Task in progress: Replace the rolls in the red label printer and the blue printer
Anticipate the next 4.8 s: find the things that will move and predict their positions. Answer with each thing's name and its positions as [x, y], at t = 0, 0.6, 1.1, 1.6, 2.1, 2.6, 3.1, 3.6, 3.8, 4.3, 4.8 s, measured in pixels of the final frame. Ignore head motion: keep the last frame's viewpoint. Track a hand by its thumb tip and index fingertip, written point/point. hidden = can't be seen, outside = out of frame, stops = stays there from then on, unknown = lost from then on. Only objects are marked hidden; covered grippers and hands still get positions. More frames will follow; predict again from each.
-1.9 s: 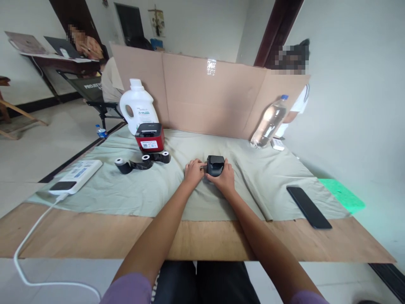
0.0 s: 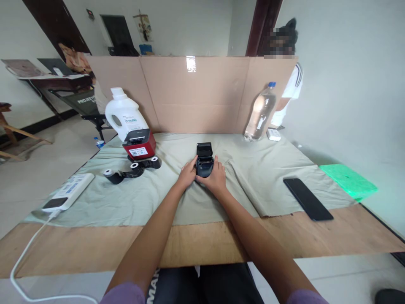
black roll with white core: hidden hidden [167, 156] [144, 178] stops
black roll with white core: [135, 169] [135, 169] [135, 169] [135, 169] [130, 163] [185, 160] [190, 166] [203, 162] [206, 164] stops
left hand: [194, 168]/[197, 156] [203, 164]/[207, 162] [169, 160]/[167, 153] [135, 179]/[130, 173] [138, 161]/[131, 159] [186, 161]/[174, 146] [194, 167]/[185, 152] [202, 175]/[195, 160] [207, 179]/[200, 163] stops
right hand: [198, 175]/[216, 156] [197, 176]/[216, 156] [198, 175]/[217, 156] [198, 174]/[216, 156] [198, 174]/[216, 156] [203, 154]/[199, 152] [198, 164]/[197, 167] [209, 156]/[206, 157] [209, 158]/[206, 157] [209, 158]/[209, 152] [207, 154]/[204, 152]

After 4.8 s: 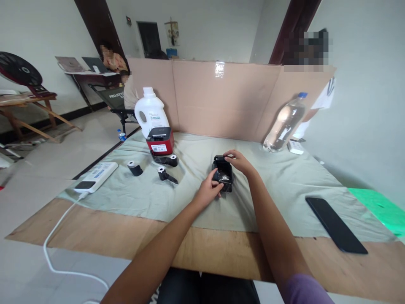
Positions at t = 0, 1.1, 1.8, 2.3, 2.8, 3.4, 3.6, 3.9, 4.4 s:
small dark blue printer: [223, 173] [222, 173] [222, 174] [258, 154] [265, 158] stops
red label printer with black lid: [160, 142] [160, 142] [160, 142] [160, 142] [160, 142] [160, 142] [161, 141] [162, 140] [204, 131]
left hand: [224, 184]/[217, 168] [217, 187]/[214, 166] [219, 186]/[213, 166] [255, 164]/[252, 148] [260, 168]/[259, 155] [152, 140]/[145, 136] [150, 140]/[152, 140] [152, 139]/[153, 137] [192, 132]/[192, 126]
right hand: [225, 159]/[222, 157] [224, 165]/[226, 160] [223, 158]/[223, 165] [270, 148]/[262, 150] [274, 155]/[271, 154] [201, 147]/[200, 142] [171, 143]/[174, 137] [160, 147]/[164, 133] [201, 145]/[214, 125]

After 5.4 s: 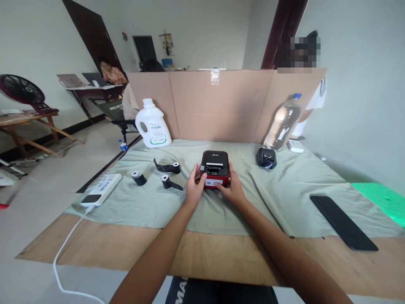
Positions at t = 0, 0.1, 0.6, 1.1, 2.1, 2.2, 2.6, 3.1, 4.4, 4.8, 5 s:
glossy dark purple-black roll: hidden hidden hidden hidden hidden hidden hidden [214, 162] [196, 162] [152, 162] [146, 169]
left hand: [205, 173]/[200, 163] [205, 174]/[201, 163] [204, 174]/[203, 166] [205, 174]/[203, 166] [210, 183]/[202, 166] stops
right hand: [216, 183]/[229, 162] [216, 183]/[229, 162] [216, 183]/[229, 162] [216, 183]/[229, 162] [217, 185]/[229, 163] [217, 185]/[229, 164] [218, 185]/[229, 164] [222, 180]/[228, 163] [206, 161]/[202, 154] [160, 163]/[164, 160] [155, 168]/[159, 164]

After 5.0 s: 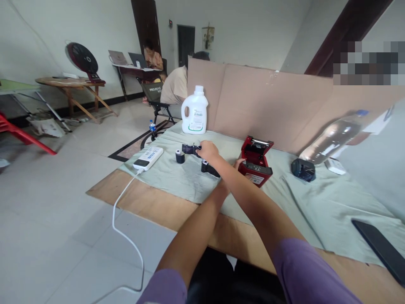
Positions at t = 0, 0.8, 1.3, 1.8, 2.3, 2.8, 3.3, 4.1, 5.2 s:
black roll with white core: [205, 166] [206, 164] [243, 153] [252, 160] [255, 158] [257, 160] hidden hidden hidden
glossy dark purple-black roll: [189, 149] [199, 157] stops
left hand: [251, 176]/[246, 159] [249, 175]/[250, 162] [252, 176]/[246, 161] [253, 169]/[252, 157] [255, 155]/[256, 156] [256, 156]/[257, 158] [258, 161]/[257, 165] [255, 162]/[254, 163] [246, 159]/[244, 145]
right hand: [198, 151]/[200, 148] [207, 165]/[207, 162] [249, 145]/[249, 152] [256, 156]/[253, 158] [258, 156]/[253, 156] [276, 146]/[270, 143] [269, 163]/[267, 155] [272, 162]/[267, 155] [268, 165]/[266, 154]

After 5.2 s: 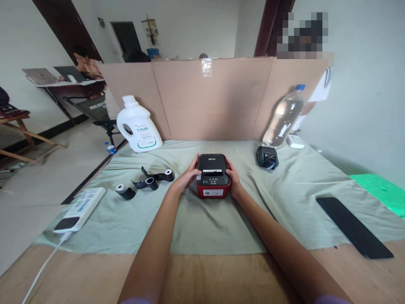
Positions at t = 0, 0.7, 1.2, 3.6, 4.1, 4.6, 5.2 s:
small dark blue printer: [267, 157] [267, 157] [267, 157] [267, 157] [267, 157] [265, 155] [225, 184]
red label printer with black lid: [213, 176] [192, 154] [154, 154] stops
left hand: [200, 172]/[199, 153] [182, 149]/[183, 146] [145, 149]/[145, 148] unknown
right hand: [225, 170]/[222, 157] [196, 172]/[203, 147] [156, 162]/[158, 148] unknown

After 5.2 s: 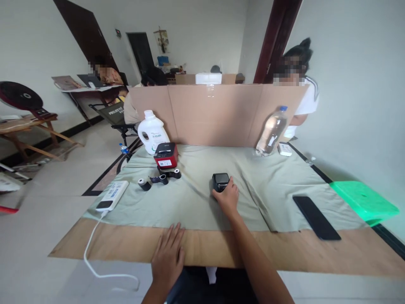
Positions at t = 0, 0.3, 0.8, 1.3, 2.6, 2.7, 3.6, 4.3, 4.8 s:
small dark blue printer: [220, 182] [218, 187] [219, 190] [219, 191] [218, 194] [220, 195] [220, 192] stops
left hand: [177, 247]/[183, 229] [178, 246]/[183, 229] [179, 245]/[183, 228] [179, 245]/[184, 228] [193, 216]/[194, 205] [203, 199]/[204, 189] [209, 189]/[212, 184] [210, 186]/[211, 187] [210, 186]/[210, 188]
right hand: [216, 189]/[233, 178] [212, 194]/[232, 182] [212, 197]/[232, 184] [213, 199]/[233, 185] [224, 187]/[235, 180] [231, 180]/[230, 177] unknown

